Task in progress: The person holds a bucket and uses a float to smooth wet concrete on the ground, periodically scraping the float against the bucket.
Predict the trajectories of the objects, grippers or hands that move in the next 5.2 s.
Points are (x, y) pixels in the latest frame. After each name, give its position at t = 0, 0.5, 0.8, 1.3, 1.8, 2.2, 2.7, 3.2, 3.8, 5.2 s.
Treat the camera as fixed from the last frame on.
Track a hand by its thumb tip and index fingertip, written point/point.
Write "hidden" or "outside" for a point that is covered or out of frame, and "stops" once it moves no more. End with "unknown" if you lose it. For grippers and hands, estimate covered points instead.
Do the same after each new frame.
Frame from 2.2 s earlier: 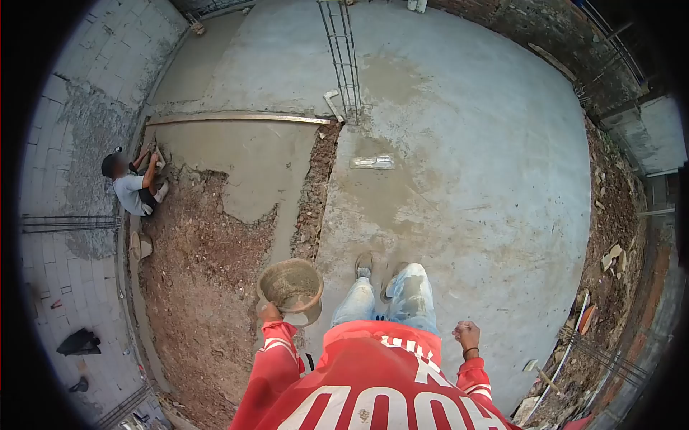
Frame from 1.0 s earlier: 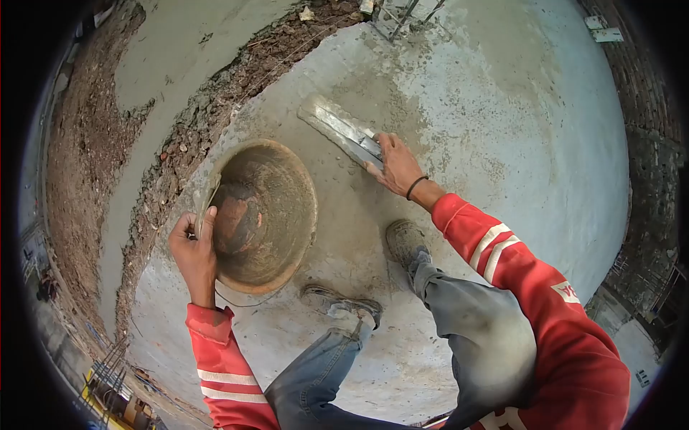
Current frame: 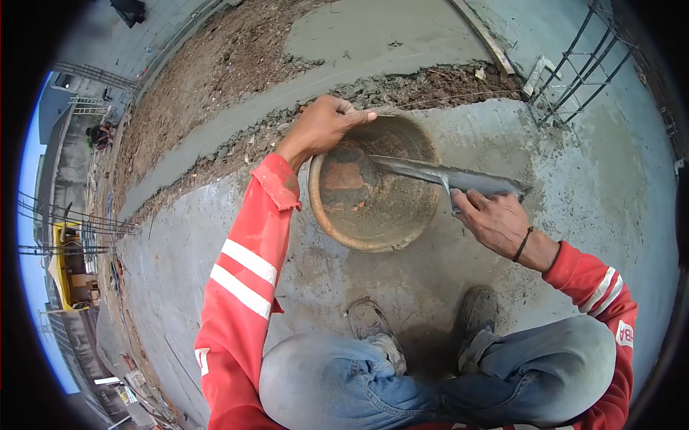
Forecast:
brown mortar-stained plastic bucket: (374, 183) (386, 192) (390, 196) (374, 187) (377, 171) (373, 162) (370, 166) (379, 162) (381, 163) (373, 165)
long metal concrete float: (450, 178) (419, 191) (409, 213) (394, 228) (589, 207) (601, 168) (585, 172) (597, 171) (578, 160) (571, 138)
left hand: (373, 114)/(347, 129) (400, 127)/(379, 126) (403, 136)/(384, 135) (374, 125)/(344, 140) (362, 101)/(335, 116) (336, 96)/(317, 118) (318, 112)/(314, 139) (336, 104)/(332, 127) (335, 106)/(334, 127) (325, 112)/(327, 131)
right hand: (467, 212)/(463, 194) (425, 214)/(423, 203) (414, 236)/(413, 222) (406, 233)/(407, 231) (597, 233)/(596, 234) (593, 182)/(601, 179) (601, 168)/(599, 183) (598, 179)/(604, 178) (591, 153)/(595, 162) (581, 130)/(581, 130)

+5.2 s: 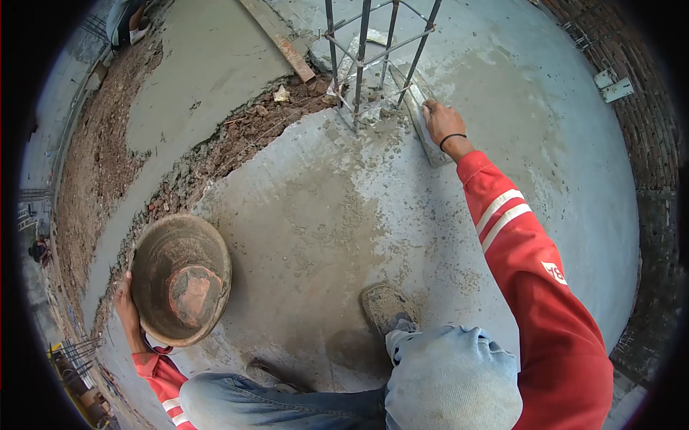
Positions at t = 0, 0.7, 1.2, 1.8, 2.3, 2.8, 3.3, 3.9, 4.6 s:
right hand: (425, 105)/(428, 103) (431, 121)/(432, 117) (425, 95)/(428, 92) (427, 105)/(432, 102) (420, 93)/(421, 89) (423, 101)/(423, 94) (428, 97)/(428, 91) stops

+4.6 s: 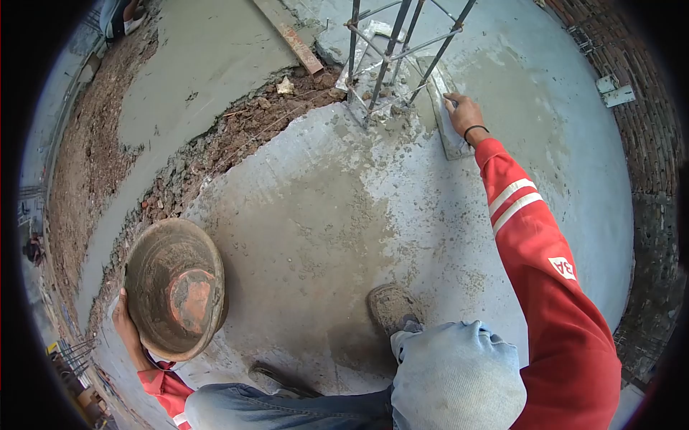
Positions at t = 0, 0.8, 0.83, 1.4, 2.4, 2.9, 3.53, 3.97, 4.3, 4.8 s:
long metal concrete float: (446, 107) (433, 115) (437, 123) (456, 123) (458, 175) (455, 161) (446, 164) (431, 173) (421, 179) (436, 171)
right hand: (443, 99)/(442, 93) (440, 108)/(440, 103) (441, 112)/(441, 105) (459, 119)/(457, 110) (463, 173)/(461, 160) (459, 159)/(457, 148) (453, 161)/(450, 150) (440, 170)/(438, 160) (429, 184)/(427, 171) (446, 167)/(444, 157)

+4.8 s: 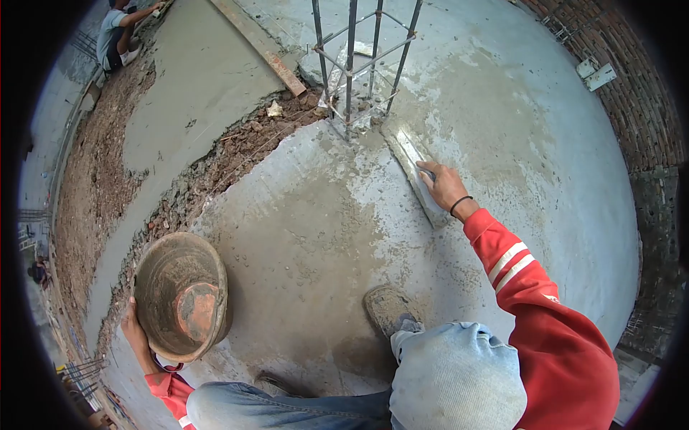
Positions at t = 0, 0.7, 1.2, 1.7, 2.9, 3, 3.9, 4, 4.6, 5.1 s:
brown mortar-stained plastic bucket: (182, 297) (183, 296) (182, 295) (181, 295) (183, 313) (183, 314) (185, 310) (185, 307) (190, 313) (184, 300)
long metal concrete float: (417, 172) (420, 128) (413, 117) (422, 130) (429, 106) (426, 110) (438, 108) (429, 108) (418, 134) (442, 158)
left hand: (127, 296)/(138, 298) (129, 292)/(140, 299) (125, 286)/(136, 286) (126, 286)/(136, 288) (138, 322)/(146, 325) (139, 324)/(148, 324) (142, 324)/(152, 321) (140, 321)/(150, 318) (146, 332)/(161, 331) (130, 306)/(146, 308)
right hand: (425, 168)/(423, 158) (420, 123)/(418, 117) (415, 110)/(414, 104) (423, 121)/(419, 113) (427, 100)/(426, 94) (423, 101)/(423, 95) (440, 101)/(439, 96) (429, 103)/(428, 99) (416, 121)/(415, 114) (445, 155)/(443, 146)

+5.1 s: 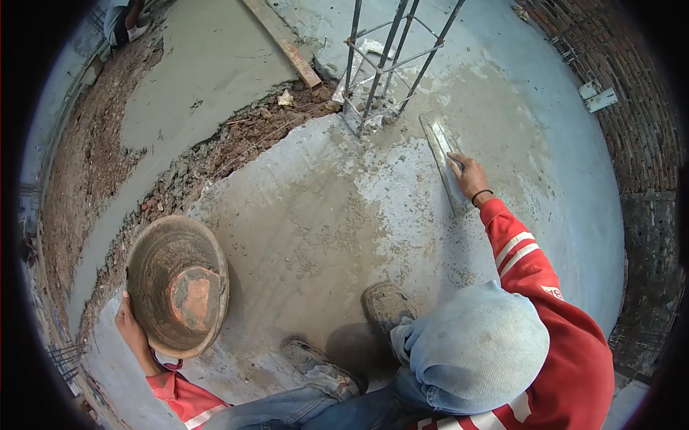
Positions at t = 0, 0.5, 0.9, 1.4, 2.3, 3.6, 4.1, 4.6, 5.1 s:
long metal concrete float: (448, 162) (437, 161) (438, 154) (419, 133) (446, 142) (421, 138) (413, 163) (432, 146) (437, 133)
left hand: (120, 291)/(137, 294) (122, 270)/(131, 293) (120, 267)/(133, 283) (117, 263)/(128, 283) (117, 258)/(130, 265) (116, 264)/(129, 268) (115, 274)/(129, 282) (119, 287)/(128, 287) (120, 283)/(131, 287)
right hand: (451, 160)/(450, 151) (440, 155)/(440, 147) (439, 149)/(439, 141) (421, 125)/(422, 119) (448, 140)/(446, 133) (421, 119)/(422, 120) (415, 144)/(417, 146) (434, 125)/(435, 126) (438, 113)/(438, 114)

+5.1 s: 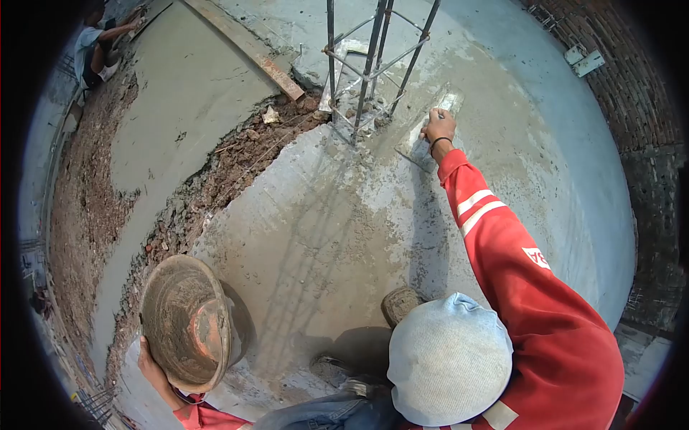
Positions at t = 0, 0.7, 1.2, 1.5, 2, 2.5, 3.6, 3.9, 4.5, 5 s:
brown mortar-stained plastic bucket: (189, 325) (193, 313) (193, 313) (194, 316) (196, 314) (194, 309) (197, 309) (195, 308) (194, 312) (192, 314)
long metal concrete float: (433, 127) (439, 116) (446, 129) (445, 121) (437, 117) (424, 119) (447, 137) (439, 138) (429, 104) (419, 122)
left hand: (141, 334)/(152, 334) (132, 313)/(147, 314) (133, 312)/(145, 312) (134, 318)/(147, 318) (134, 315)/(147, 314) (135, 304)/(148, 307) (131, 305)/(144, 307) (134, 301)/(147, 305) (135, 310)/(146, 310) (132, 313)/(146, 316)
right hand: (431, 106)/(430, 107) (435, 95)/(433, 97) (441, 109)/(440, 112) (439, 103)/(438, 105) (432, 96)/(431, 97) (420, 103)/(425, 100) (443, 122)/(444, 119) (437, 123)/(438, 119) (425, 92)/(426, 88) (417, 117)/(416, 114)

